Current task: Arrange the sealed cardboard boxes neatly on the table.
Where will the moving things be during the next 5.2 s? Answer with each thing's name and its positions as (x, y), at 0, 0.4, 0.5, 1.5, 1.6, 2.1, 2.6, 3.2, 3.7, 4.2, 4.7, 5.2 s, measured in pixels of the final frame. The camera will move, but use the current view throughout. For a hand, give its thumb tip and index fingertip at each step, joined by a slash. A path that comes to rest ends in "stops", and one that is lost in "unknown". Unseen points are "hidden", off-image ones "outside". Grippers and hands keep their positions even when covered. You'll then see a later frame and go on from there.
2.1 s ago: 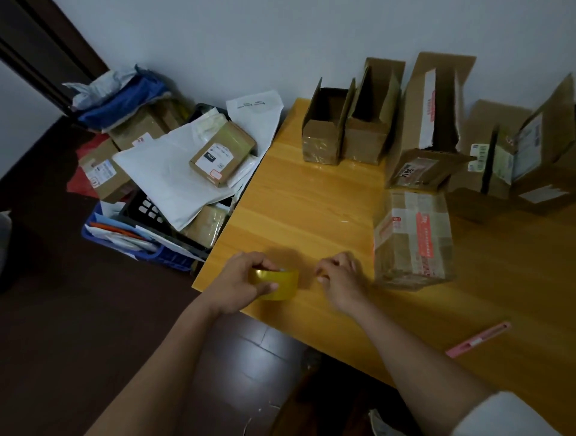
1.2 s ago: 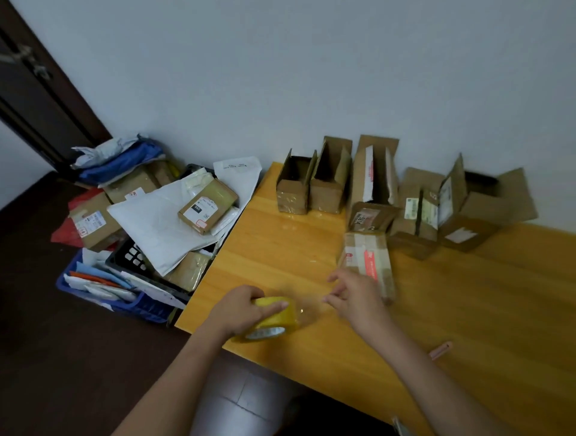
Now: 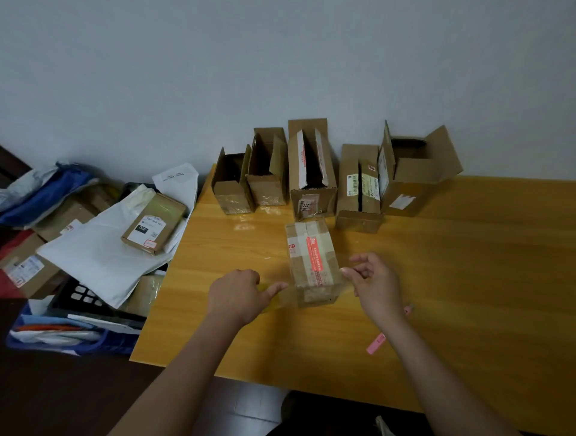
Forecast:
roll of yellowish packing tape: hidden hidden hidden (257, 306) (257, 306) (271, 304) (257, 308) (260, 323) (259, 327) (258, 327) (257, 326) (242, 331)
sealed cardboard box with red-striped tape: (313, 263) (313, 263) (313, 263) (309, 260) (310, 261) (311, 256) (310, 256) (314, 257) (298, 249) stops
pink utility knife: (389, 330) (389, 330) (389, 330) (389, 330) (389, 330) (389, 330) (389, 330) (389, 330) (381, 347) (381, 334) (311, 299) (305, 308)
left hand: (286, 280)/(252, 290) (289, 279)/(258, 290) (290, 280)/(261, 296) (303, 277)/(288, 275) (304, 276)/(290, 275) (283, 292)/(276, 292) (276, 300)/(271, 288) (279, 294)/(277, 296) (271, 291)/(271, 298) (268, 291)/(270, 297) (270, 290)/(271, 297) (260, 295)/(260, 305)
right hand: (343, 267)/(348, 260) (342, 269)/(344, 268) (342, 270)/(345, 268) (327, 264)/(332, 270) (331, 264)/(333, 269) (300, 283)/(306, 272) (289, 285)/(310, 270) (307, 275)/(318, 264) (378, 345)/(381, 338) (399, 362)/(393, 345) (293, 285)/(293, 281) (287, 297)/(289, 296)

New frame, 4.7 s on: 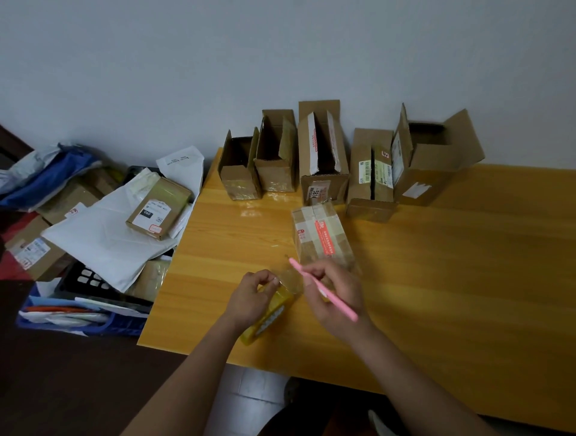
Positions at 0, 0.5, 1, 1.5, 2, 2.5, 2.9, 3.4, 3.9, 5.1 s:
roll of yellowish packing tape: (265, 316) (251, 320) (254, 320) (250, 322) (244, 326) (250, 325) (250, 326) (239, 324) (199, 300) (221, 279)
pink utility knife: (324, 290) (316, 299) (324, 286) (300, 304) (356, 262) (377, 301) (376, 308) stops
left hand: (279, 279)/(280, 286) (268, 284)/(269, 294) (269, 282)/(270, 292) (259, 287)/(259, 295) (256, 285)/(253, 294) (268, 287)/(265, 295) (267, 290)/(267, 295) (246, 310)/(235, 274) (195, 309)/(182, 280) (268, 248)/(272, 244)
right hand: (305, 275)/(305, 271) (298, 287)/(300, 286) (305, 273)/(309, 279) (288, 298)/(289, 297) (334, 245)/(332, 248) (375, 320)/(377, 290) (324, 308)/(322, 301) (257, 292)/(268, 301) (232, 275)/(243, 290) (321, 222)/(321, 220)

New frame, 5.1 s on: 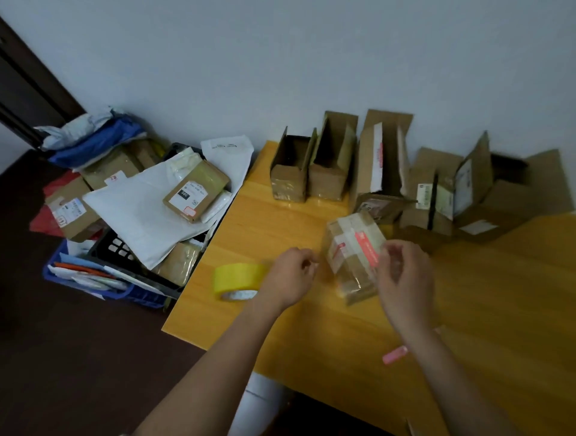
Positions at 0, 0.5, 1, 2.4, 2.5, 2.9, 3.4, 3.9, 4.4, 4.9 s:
sealed cardboard box with red-striped tape: (358, 255) (368, 281) (357, 282) (358, 277) stops
left hand: (314, 263)/(318, 259) (367, 298)/(352, 279) (344, 302)/(324, 282) (351, 314)/(351, 287) (349, 313)/(351, 288) (339, 312)/(352, 291) (337, 316)/(347, 290) (344, 317)/(347, 290) (351, 312)/(354, 299) (323, 307)/(351, 287)
right hand: (382, 251)/(381, 247) (371, 295)/(376, 289) (370, 290)/(365, 285) (366, 320)/(366, 296) (367, 318)/(366, 297) (390, 323)/(368, 296) (383, 321)/(368, 291) (374, 319)/(366, 294) (375, 313)/(368, 292) (373, 310)/(368, 292)

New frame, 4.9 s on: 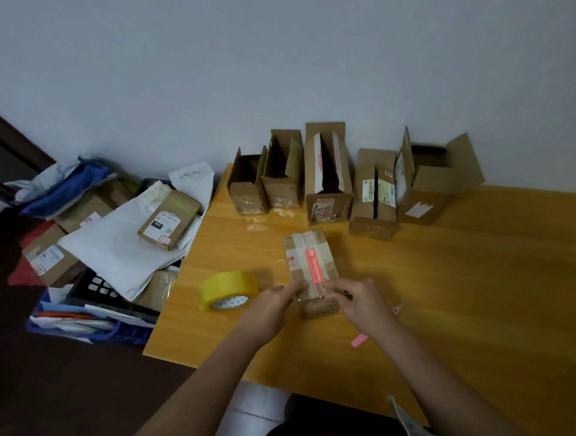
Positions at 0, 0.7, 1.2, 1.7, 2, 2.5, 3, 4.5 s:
roll of yellowish packing tape: (229, 291) (229, 291) (229, 291) (229, 291) (229, 291) (229, 291) (215, 294) (196, 289)
sealed cardboard box with red-striped tape: (311, 271) (320, 265) (329, 279) (326, 269) (330, 268) (325, 268) (327, 262) (327, 262)
left hand: (285, 301)/(306, 278) (304, 264)/(287, 233) (307, 295)/(304, 279) (306, 294)/(310, 265) (314, 288)/(317, 261) (287, 282)/(286, 254) (222, 306)/(214, 281) (170, 285)/(189, 281)
right hand: (327, 295)/(321, 280) (344, 265)/(348, 270) (356, 253)/(351, 247) (332, 313)/(330, 268) (343, 301)/(337, 263) (333, 297)/(325, 252) (266, 297)/(254, 284) (218, 273)/(219, 271)

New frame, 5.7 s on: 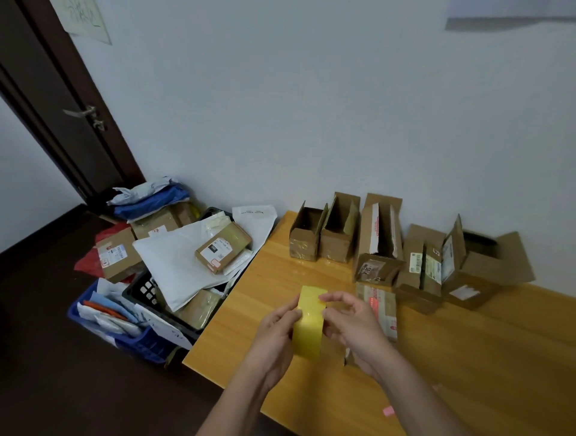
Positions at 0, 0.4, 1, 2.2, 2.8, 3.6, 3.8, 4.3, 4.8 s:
left hand: (301, 314)/(306, 299) (310, 324)/(312, 296) (302, 326)/(302, 298) (307, 342)/(309, 309) (290, 291)/(286, 291) (292, 283)/(295, 275) (291, 281)/(295, 276) (288, 280)/(293, 278) (284, 273)/(293, 282)
right hand: (320, 313)/(318, 301) (321, 318)/(319, 296) (312, 318)/(313, 293) (301, 325)/(298, 290) (315, 298)/(318, 303) (320, 295)/(316, 296) (319, 302)/(317, 300) (326, 324)/(311, 318) (317, 295)/(318, 296)

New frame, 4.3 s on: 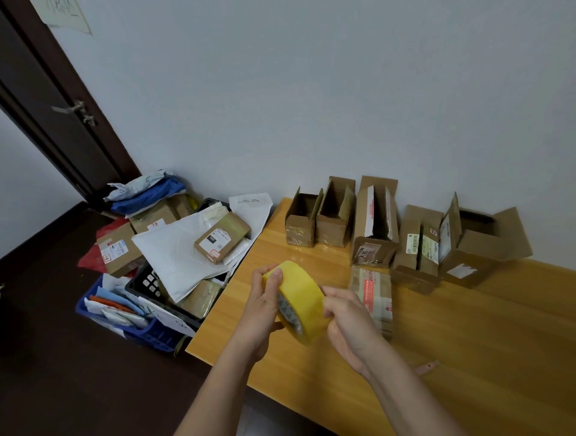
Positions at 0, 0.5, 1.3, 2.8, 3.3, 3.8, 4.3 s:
left hand: (278, 266)/(284, 264) (274, 260)/(284, 269) (282, 255)/(286, 257) (269, 256)/(275, 265) (268, 262)/(275, 271) (273, 265)/(280, 272) (266, 260)/(273, 269)
right hand: (316, 308)/(303, 303) (307, 280)/(309, 281) (312, 271)/(314, 275) (312, 276)/(308, 250) (307, 288)/(303, 281) (320, 290)/(312, 290) (310, 286)/(306, 283)

